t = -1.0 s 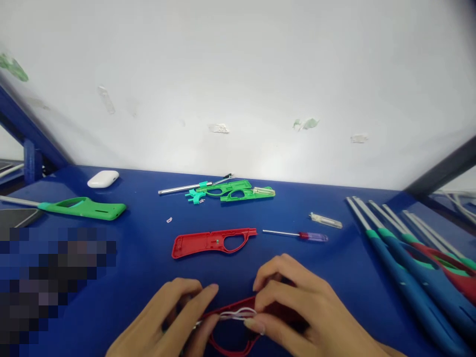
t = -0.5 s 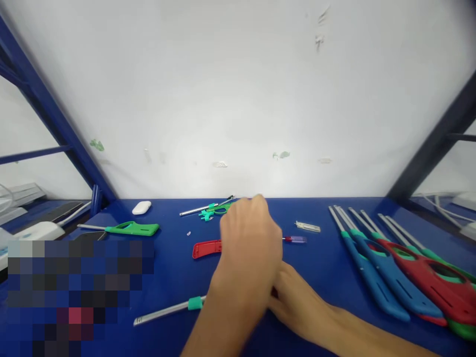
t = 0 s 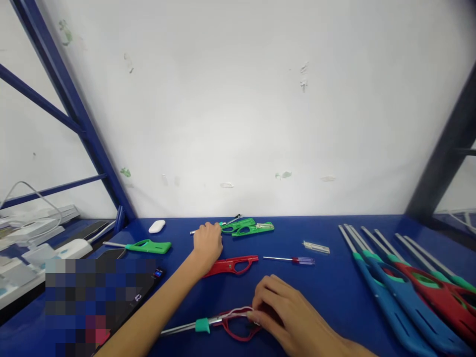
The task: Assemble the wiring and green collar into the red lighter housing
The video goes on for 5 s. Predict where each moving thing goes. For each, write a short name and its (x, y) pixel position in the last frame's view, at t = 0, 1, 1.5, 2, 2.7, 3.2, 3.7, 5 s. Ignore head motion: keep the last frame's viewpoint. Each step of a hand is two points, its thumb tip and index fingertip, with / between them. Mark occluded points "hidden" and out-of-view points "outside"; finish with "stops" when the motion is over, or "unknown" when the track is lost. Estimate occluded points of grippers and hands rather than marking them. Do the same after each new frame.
small green plastic trigger piece: hidden hidden (102, 288) (228, 277) (237, 298) (236, 300) (235, 302) (240, 307)

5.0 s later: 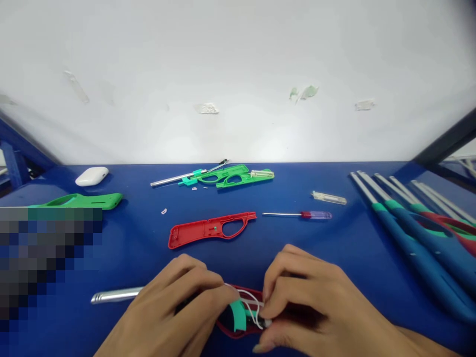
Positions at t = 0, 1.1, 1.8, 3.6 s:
small green plastic trigger piece: (238, 314) (242, 302) (241, 304) (244, 325)
red lighter housing with metal nozzle and wires: (242, 309) (242, 305) (244, 307) (246, 324)
left hand: (213, 298)/(238, 296) (203, 295)/(233, 294) (211, 299)/(240, 299) (218, 309)/(240, 306)
right hand: (250, 351)/(269, 330) (257, 321)/(268, 312) (264, 315)/(267, 318) (257, 321)/(268, 332)

